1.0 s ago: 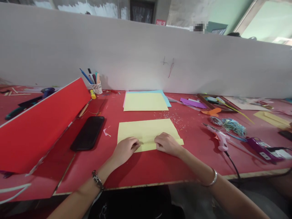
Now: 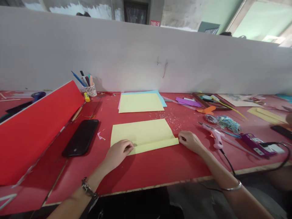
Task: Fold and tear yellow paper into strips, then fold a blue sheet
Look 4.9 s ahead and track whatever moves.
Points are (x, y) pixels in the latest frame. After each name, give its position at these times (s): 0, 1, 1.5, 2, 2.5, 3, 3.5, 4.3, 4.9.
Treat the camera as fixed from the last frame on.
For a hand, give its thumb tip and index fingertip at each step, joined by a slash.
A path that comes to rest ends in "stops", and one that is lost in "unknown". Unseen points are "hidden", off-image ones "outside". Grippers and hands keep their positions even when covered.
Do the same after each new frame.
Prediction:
yellow paper sheet: (142, 135) (142, 138) (143, 140) (143, 140) (146, 140) stops
left hand: (133, 147)/(131, 152) (147, 150)/(146, 154) (119, 151)/(119, 156) (112, 151)/(112, 157) (108, 146)/(109, 151) (136, 152)/(135, 154) (128, 152)/(131, 150) (114, 160)/(122, 155) (128, 177)/(126, 157)
right hand: (180, 138)/(183, 142) (153, 149)/(155, 155) (152, 150)/(156, 155) (153, 149)/(157, 156) (158, 151)/(160, 156) (143, 152)/(143, 155) (150, 148)/(150, 153) (175, 146)/(169, 138) (151, 171)/(149, 150)

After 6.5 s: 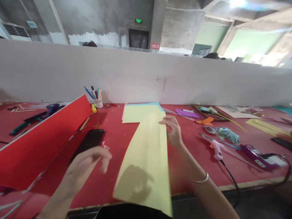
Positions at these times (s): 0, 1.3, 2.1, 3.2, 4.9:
yellow paper sheet: (146, 161) (145, 180) (143, 182) stops
left hand: (105, 148)/(115, 152) (141, 135)/(141, 139) (144, 132)/(142, 140) (144, 138)/(138, 142) (137, 131)/(133, 137)
right hand: (161, 126)/(158, 125) (145, 134)/(148, 138) (143, 134)/(146, 139) (143, 138)/(149, 143) unknown

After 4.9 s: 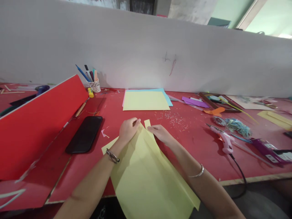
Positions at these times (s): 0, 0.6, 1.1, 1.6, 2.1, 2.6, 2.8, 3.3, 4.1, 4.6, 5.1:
yellow paper sheet: (147, 176) (146, 177) (146, 176) (144, 171) (143, 172) (142, 167) (141, 166) (142, 166) (139, 161) (139, 158) (138, 154)
yellow paper strip: hidden (167, 163) (167, 158) (163, 153) (163, 154) (162, 149) (160, 144) (154, 138) (158, 135) (157, 129) (163, 121)
left hand: (140, 120)/(136, 127) (138, 121)/(134, 128) (136, 119)/(132, 126) (132, 117)/(128, 124) (132, 117)/(129, 124) (128, 114)/(124, 122) (126, 114)/(124, 121) (127, 115)/(125, 122) (121, 113)/(120, 120) (119, 112)/(118, 120) (117, 112)/(116, 119)

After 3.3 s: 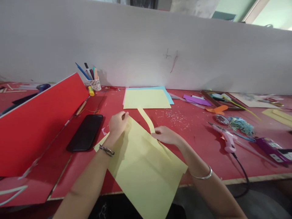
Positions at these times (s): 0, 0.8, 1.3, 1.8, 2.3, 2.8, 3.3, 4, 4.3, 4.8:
yellow paper sheet: (142, 164) (140, 159) (139, 157) (139, 152) (139, 154) (138, 149) (138, 146) (138, 146) (139, 145) (139, 149)
yellow paper strip: (155, 136) (159, 133) (157, 128) (164, 120) (156, 122) (160, 117) (166, 114) (154, 114) (156, 112) (155, 114)
left hand: (127, 113)/(125, 120) (121, 111)/(120, 118) (120, 111)/(119, 118) (117, 110)/(116, 117) (118, 111)/(118, 117) (115, 109)/(116, 116) (113, 110)/(114, 115) (113, 110)/(114, 115) (113, 110)/(114, 115) (123, 110)/(120, 104)
right hand: (151, 135)/(160, 136) (154, 125)/(164, 130) (155, 130)/(164, 132) (160, 124)/(168, 129) (153, 132)/(165, 133) (160, 124)/(168, 128) (159, 125)/(171, 128) (162, 126)/(172, 127) (164, 124)/(168, 130) (163, 130)/(171, 132)

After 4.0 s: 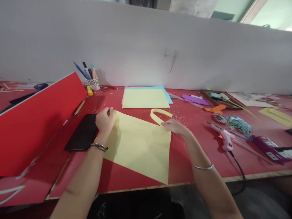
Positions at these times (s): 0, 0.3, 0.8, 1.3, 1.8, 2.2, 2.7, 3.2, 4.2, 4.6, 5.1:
yellow paper sheet: (137, 145) (138, 144) (137, 148) (133, 151) (132, 150) (132, 150) (133, 151) (131, 150) (150, 150) (150, 153) (151, 150)
yellow paper strip: (153, 113) (155, 111) (154, 114) (158, 113) (158, 113) (158, 112) (158, 112) (158, 112) (155, 110) (125, 151) (101, 111)
left hand: (111, 109)/(112, 114) (111, 109)/(112, 115) (122, 109)/(119, 104) (164, 151)/(161, 140) (166, 152)/(161, 142) (166, 152)/(163, 139) (167, 153)/(164, 138) (167, 153)/(165, 138) (162, 202)/(175, 171) (119, 138)/(135, 137) (104, 119)/(107, 114)
right hand: (161, 125)/(171, 127) (162, 123)/(166, 129) (161, 129)/(169, 131) (163, 132)/(170, 137) (162, 132)/(171, 136) (165, 131)/(173, 134) (168, 132)/(175, 136) (174, 131)/(180, 136) (180, 114)/(180, 114) (149, 161)/(150, 161) (170, 145)/(168, 132)

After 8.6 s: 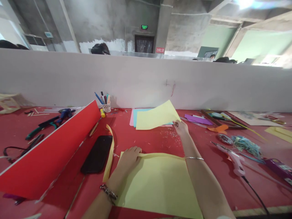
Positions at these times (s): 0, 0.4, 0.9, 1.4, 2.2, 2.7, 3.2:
yellow paper sheet: (155, 182) (152, 182) (151, 181) (154, 177) (153, 172) stops
yellow paper sheet: (157, 117) (136, 101) (124, 119) (119, 122) stops
stack of blue and pink paper sheets: (142, 112) (142, 112) (142, 112) (151, 116) (150, 117) (166, 115) hidden
right hand: (176, 115)/(174, 114) (145, 121)/(139, 114) (138, 132)/(131, 129) (168, 123)/(165, 118) (166, 116)/(166, 116) (183, 120)/(182, 120) unknown

